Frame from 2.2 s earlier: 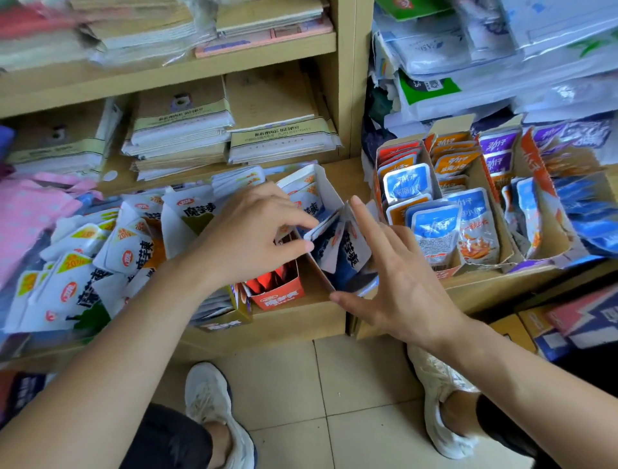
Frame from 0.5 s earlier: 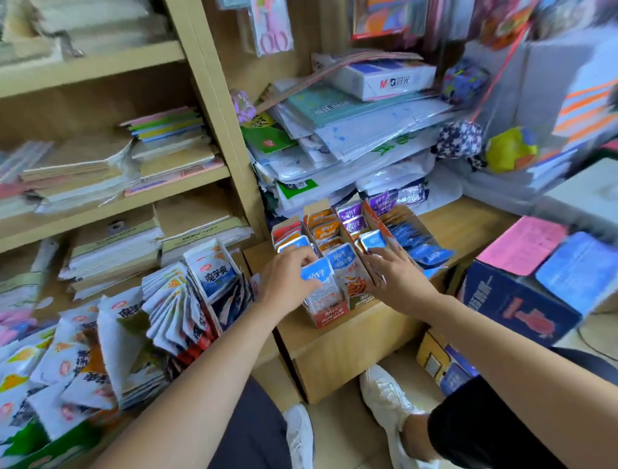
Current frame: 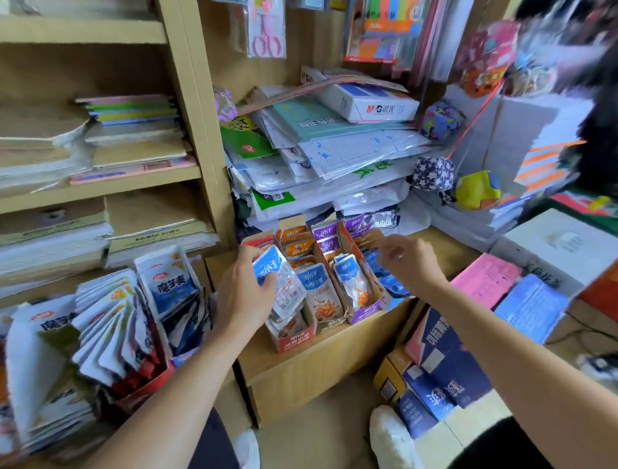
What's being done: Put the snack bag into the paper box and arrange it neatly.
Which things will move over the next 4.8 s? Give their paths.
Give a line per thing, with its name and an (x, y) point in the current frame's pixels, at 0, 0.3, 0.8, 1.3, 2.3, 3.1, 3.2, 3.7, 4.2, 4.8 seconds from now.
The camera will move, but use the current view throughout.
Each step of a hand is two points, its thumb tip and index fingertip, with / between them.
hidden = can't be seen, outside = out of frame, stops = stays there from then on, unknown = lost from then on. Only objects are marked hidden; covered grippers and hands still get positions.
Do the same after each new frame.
stack of blue snack packets: (280, 282) (277, 277) (248, 252) (228, 248) (288, 268) (276, 257) (276, 257) (302, 266) (362, 257) (409, 242)
white snack packet with fish picture: hidden (377, 230) (376, 215) (306, 245) (321, 253) (334, 232) (333, 235) (353, 225) stops
left hand: (271, 269)/(262, 258) (269, 267)/(262, 253) (234, 248)/(218, 238) (210, 242)/(190, 234) (279, 264)/(267, 244) (263, 254)/(253, 237) (263, 253)/(253, 236) (292, 267)/(283, 237) (343, 264)/(328, 236) (359, 277)/(338, 254)
right hand: (381, 257)/(381, 248) (375, 246)/(366, 236) (395, 200)/(391, 198) (316, 228)/(312, 227) (323, 267)/(322, 270) (345, 227)/(334, 224) (337, 229)/(332, 231) (345, 245)/(337, 214) (371, 263)/(362, 235) (423, 246)/(407, 228)

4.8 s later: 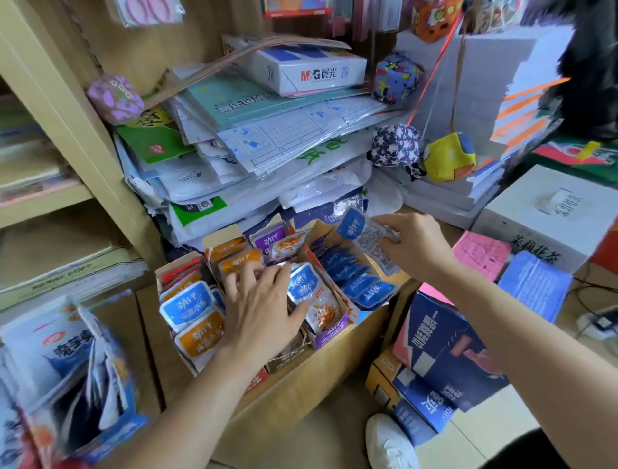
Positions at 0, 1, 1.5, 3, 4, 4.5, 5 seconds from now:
stack of blue snack packets: (370, 239) (351, 246) stops
bunch of orange snack packets: hidden (288, 273) (288, 273) (291, 276) (242, 247) (302, 278) (326, 266)
left hand: (313, 294)/(287, 266) (321, 312)/(323, 273) (326, 319)/(319, 300) (282, 270)/(287, 266) (223, 248)/(227, 245) (274, 268)/(271, 252) (225, 275)/(233, 259)
right hand: (389, 239)/(368, 221) (370, 246)/(371, 254) (337, 322)/(313, 278) (352, 313)/(332, 301) (350, 220)/(350, 216) (308, 253)/(311, 250) (327, 245)/(342, 237)

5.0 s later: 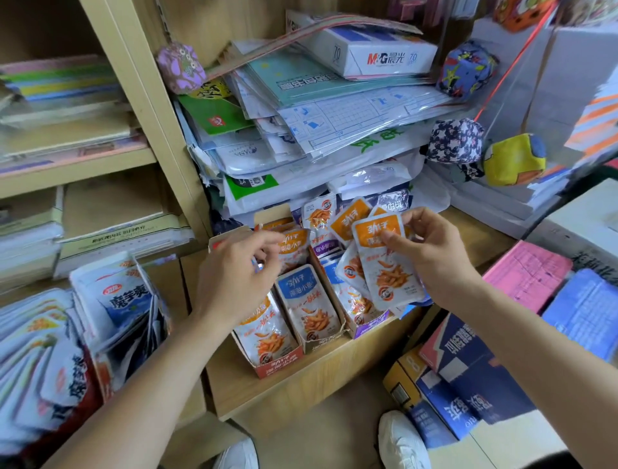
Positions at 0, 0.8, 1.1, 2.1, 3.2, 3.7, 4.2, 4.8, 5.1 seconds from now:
bunch of orange snack packets: (379, 256) (383, 256) (375, 254) (392, 254) (308, 299) (314, 309) stops
bunch of blue snack packets: (308, 306) (326, 325) (327, 329) (327, 304) (210, 237) (286, 256) (362, 254) (453, 228) (440, 218)
purple snack packet: hidden hidden hidden hidden hidden hidden (332, 218) (323, 217) (308, 206)
left hand: (278, 252)/(286, 237) (323, 336)/(322, 315) (322, 335)/(314, 320) (326, 309)/(316, 283) (206, 240)/(193, 233) (283, 265)/(271, 236) (338, 260)/(317, 219) (301, 207)/(307, 211) (290, 203)/(295, 206)
right hand: (382, 234)/(398, 229) (385, 236)/(393, 222) (378, 235)/(389, 224) (397, 233)/(410, 222) (311, 288)/(320, 275) (310, 288)/(315, 232) (370, 260)/(373, 234) (450, 240)/(456, 217) (444, 223)/(451, 204)

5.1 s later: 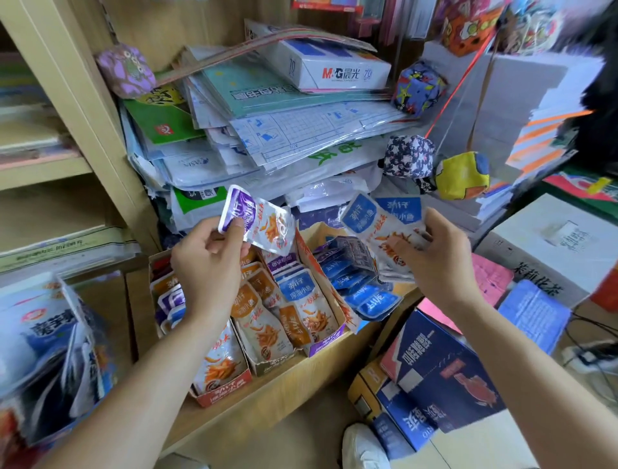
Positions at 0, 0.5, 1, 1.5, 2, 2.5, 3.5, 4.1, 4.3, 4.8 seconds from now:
bunch of blue snack packets: (386, 235) (364, 247) (354, 248) stops
purple snack packet: (258, 221) (264, 230) (262, 229) (251, 228) (249, 228) (295, 273) (309, 314) stops
blue snack packet: (309, 303) (309, 303) (309, 303) (299, 297) (318, 300) (396, 243) (370, 253) (368, 258) (365, 260) (369, 264)
purple snack packet: hidden hidden hidden hidden hidden (434, 238) (316, 236) (322, 240) (321, 243) (319, 238)
left hand: (236, 219)/(242, 223) (242, 225)/(242, 221) (248, 227)/(241, 224) (228, 228)/(226, 226) (226, 230)/(224, 225) (289, 265)/(286, 259) (329, 248)/(318, 236) (305, 239)/(311, 230) (307, 242)/(312, 229) (315, 245)/(319, 236)
right hand: (393, 239)/(398, 220) (373, 260)/(371, 233) (369, 263)/(366, 258) (296, 306)/(282, 268) (304, 309)/(307, 287) (408, 241)/(420, 234) (373, 247)/(376, 243) (384, 270)/(364, 237) (381, 279)/(358, 247) (363, 289)/(357, 244)

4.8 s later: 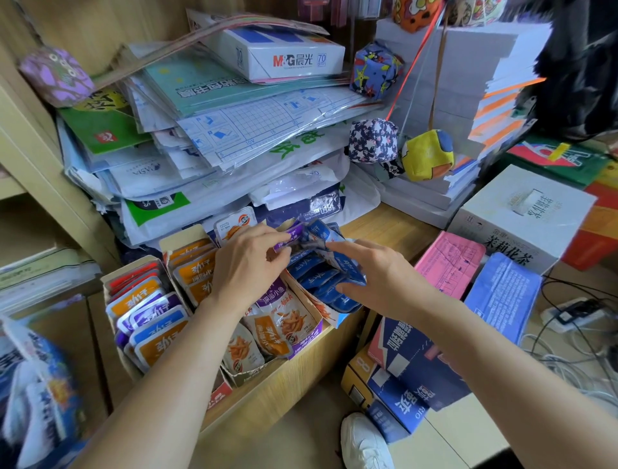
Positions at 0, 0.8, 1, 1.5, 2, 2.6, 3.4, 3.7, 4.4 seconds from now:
bunch of orange snack packets: (245, 346) (245, 346) (245, 346) (238, 346) (230, 323) (250, 274) (283, 266) stops
blue snack packet: (340, 256) (334, 262) (333, 263) (328, 268) (328, 268) (328, 268) hidden hidden hidden
purple snack packet: (289, 235) (275, 228) (282, 235) (258, 285) stops
left hand: (284, 243)/(287, 233) (229, 225)/(219, 220) (242, 257)/(230, 237) (234, 357)/(219, 336) (213, 319)/(215, 306) (190, 294)/(187, 262) (244, 315)/(229, 289) (235, 327)/(229, 310) (241, 306)/(236, 311)
right hand: (337, 283)/(326, 237) (299, 243)/(302, 206) (306, 242)/(301, 220) (272, 298)/(272, 291) (215, 348)/(214, 308) (264, 287)/(259, 277) (296, 278)/(292, 259) (304, 274)/(301, 256) (297, 277)/(294, 252)

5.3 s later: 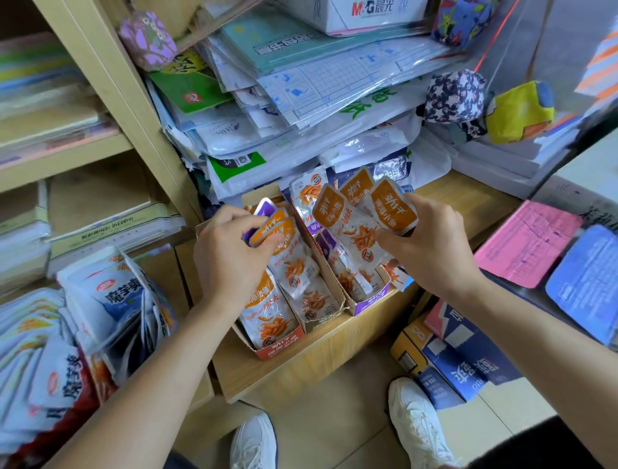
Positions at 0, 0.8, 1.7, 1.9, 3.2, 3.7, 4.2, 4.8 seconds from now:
bunch of orange snack packets: (363, 218) (388, 198) (384, 196) (377, 201) (333, 197) (290, 234) (289, 236) (277, 231)
purple snack packet: (266, 218) (269, 193) (344, 245) stops
orange snack packet: (287, 251) (307, 283) (307, 283) (307, 283) (316, 296) (316, 295) (317, 298) (308, 287)
left hand: (278, 230)/(265, 216) (250, 200)/(242, 179) (318, 276)/(280, 264) (314, 276)/(281, 268) (311, 310)/(294, 296) (303, 296)/(282, 273) (306, 312)/(301, 303) (283, 266)/(270, 246)
right hand: (381, 229)/(379, 211) (406, 213)/(405, 206) (399, 212)/(401, 191) (391, 215)/(393, 192) (347, 214)/(349, 193) (307, 249)/(300, 198) (305, 237)/(302, 216) (324, 281)/(300, 253)

